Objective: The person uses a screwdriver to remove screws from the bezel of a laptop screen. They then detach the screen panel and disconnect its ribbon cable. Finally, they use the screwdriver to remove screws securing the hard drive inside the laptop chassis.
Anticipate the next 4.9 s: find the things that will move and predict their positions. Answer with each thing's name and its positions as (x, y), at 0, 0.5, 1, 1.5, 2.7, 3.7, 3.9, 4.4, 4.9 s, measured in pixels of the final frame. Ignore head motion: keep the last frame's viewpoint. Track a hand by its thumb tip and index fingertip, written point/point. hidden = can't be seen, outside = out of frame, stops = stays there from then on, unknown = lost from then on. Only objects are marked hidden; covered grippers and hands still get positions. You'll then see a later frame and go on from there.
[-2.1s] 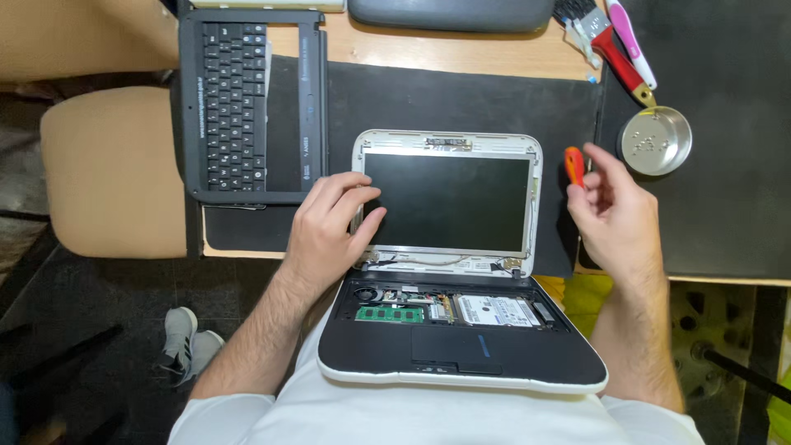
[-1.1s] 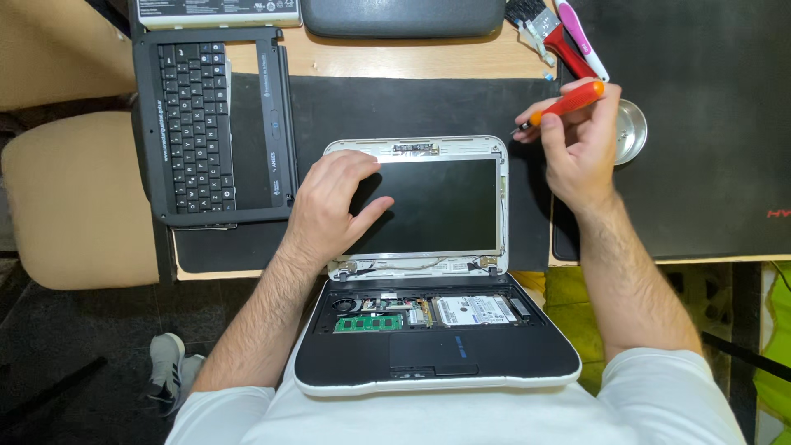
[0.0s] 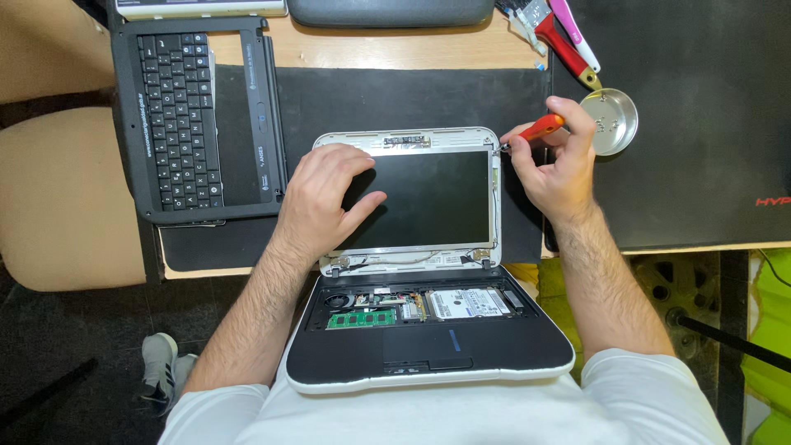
red and orange screwdriver: (534, 132) (527, 136) (529, 140) (530, 137) (525, 137) (541, 128) (550, 128) (544, 130) (655, 115)
right hand: (516, 136)/(551, 100) (546, 136)/(545, 107) (553, 133)/(540, 113) (563, 115)/(545, 114) (561, 116)/(533, 119) (526, 119)/(529, 100) (543, 118)/(541, 102) (534, 120)/(536, 110) (626, 107)/(653, 103)

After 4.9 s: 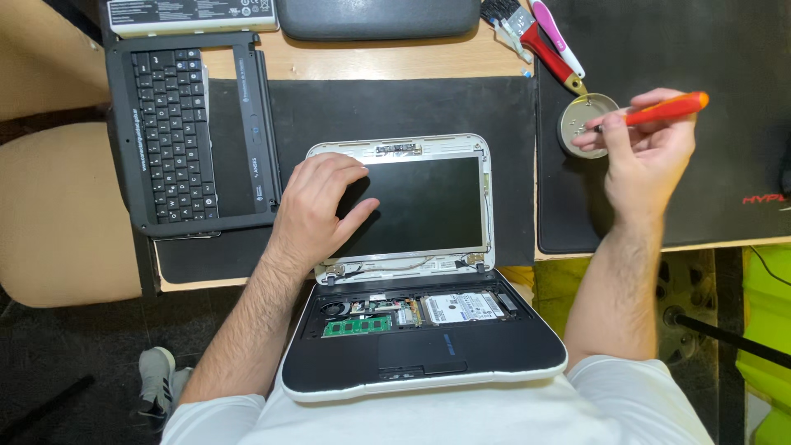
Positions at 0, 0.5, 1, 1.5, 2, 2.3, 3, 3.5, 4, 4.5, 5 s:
red and orange screwdriver: (640, 116) (652, 113) (647, 124) (488, 101) (413, 78) (424, 70) (438, 72) (438, 77) (406, 96) (302, 138) (312, 235)
left hand: (376, 197)/(363, 174) (376, 197)/(363, 176) (373, 196)/(363, 176) (393, 161)/(389, 142) (386, 106)/(384, 104) (385, 99)/(379, 100) (388, 109)/(384, 90) (386, 112)/(377, 96) (298, 144)/(293, 130) (310, 228)/(308, 222) (305, 258)/(303, 253)
right hand: (612, 109)/(637, 104) (629, 104)/(630, 112) (611, 114)/(608, 120) (444, 112)/(446, 114) (384, 92)/(373, 80) (404, 79)/(396, 82) (414, 77)/(432, 50) (413, 87)/(434, 57) (392, 109)/(418, 45) (300, 161)/(290, 107) (316, 251)/(295, 206)

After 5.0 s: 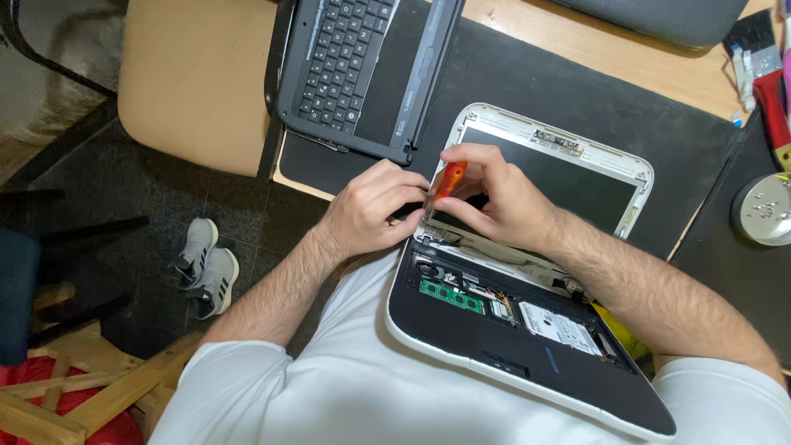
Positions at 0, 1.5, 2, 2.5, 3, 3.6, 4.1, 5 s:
red and orange screwdriver: (445, 187) (424, 238) (431, 217) (425, 206) (433, 210) (429, 208) (423, 194) outside
left hand: (427, 205)/(427, 200) (429, 206)/(416, 206) (427, 204)/(413, 208) (424, 202)/(418, 205) (423, 201)/(412, 212) (427, 203)/(412, 208) (429, 201)/(414, 206) (437, 198)/(430, 203)
right hand: (439, 204)/(444, 152) (419, 228)/(397, 233) (416, 224)/(413, 217) (428, 195)/(399, 202) (421, 226)/(416, 201) (423, 214)/(409, 186) (424, 197)/(401, 184) (763, 195)/(761, 194)

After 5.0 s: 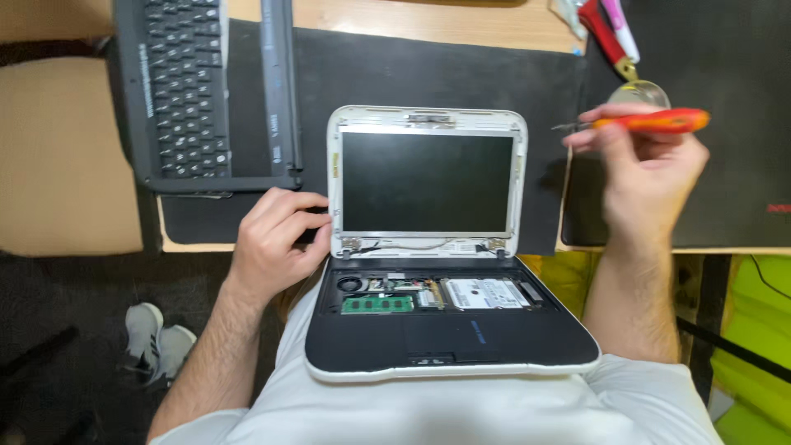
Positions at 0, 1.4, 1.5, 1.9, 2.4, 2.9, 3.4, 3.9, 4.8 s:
red and orange screwdriver: (633, 122) (414, 118) (364, 117) (336, 103) (330, 114) (320, 114) (327, 113) (327, 110) (329, 104)
left hand: (330, 215)/(324, 223) (319, 208)/(319, 214) (317, 201)/(318, 203) (324, 173)/(328, 162) (323, 173)/(328, 166) (321, 175)/(325, 167) (324, 173)/(328, 165) stops
right hand: (599, 116)/(600, 115) (400, 141)/(416, 62) (360, 142)/(345, 74) (332, 123)/(314, 67) (333, 125)/(306, 85) (327, 119)/(318, 95) (323, 107)/(311, 101) (331, 94)/(320, 73) (327, 100)/(318, 83)

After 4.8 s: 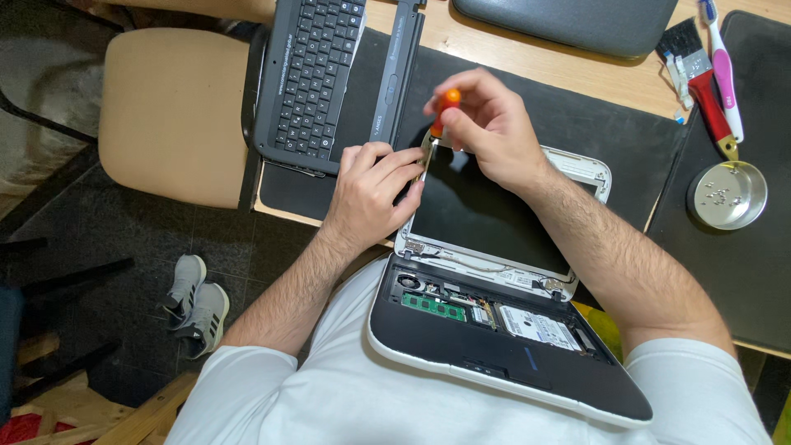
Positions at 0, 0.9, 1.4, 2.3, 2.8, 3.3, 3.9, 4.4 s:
red and orange screwdriver: (442, 116) (715, 168) outside outside outside (739, 202) (627, 273) (633, 271)
right hand: (443, 112)/(439, 96) (655, 167)/(665, 160) outside outside outside (687, 199)/(764, 188) (607, 268)/(640, 251) (617, 266)/(646, 251)

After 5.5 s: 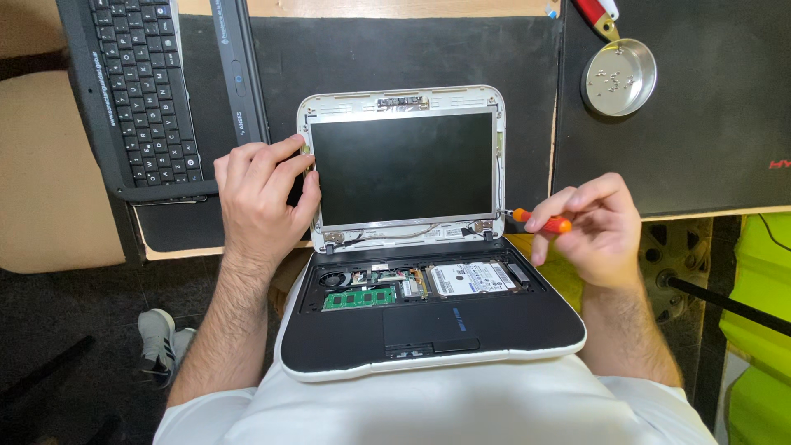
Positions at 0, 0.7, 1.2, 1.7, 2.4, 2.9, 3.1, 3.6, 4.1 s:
red and orange screwdriver: (539, 220) (539, 211) (540, 203) (542, 201) (689, 112) (729, 73) (739, 73) (590, 113) (539, 123)
left hand: (312, 167)/(311, 160) (312, 165)/(310, 159) (312, 165)/(311, 159) (312, 166)/(310, 160) (310, 165)/(310, 159) (308, 164)/(309, 158) (308, 165)/(308, 158) (309, 165)/(308, 156) (339, 162)/(319, 118)
right hand: (557, 238)/(571, 205) (571, 225)/(552, 191) (563, 204)/(549, 190) (523, 207)/(516, 182) (632, 104)/(642, 95) (680, 69)/(679, 65) (691, 64)/(695, 63) (554, 142)/(597, 92) (537, 153)/(545, 91)

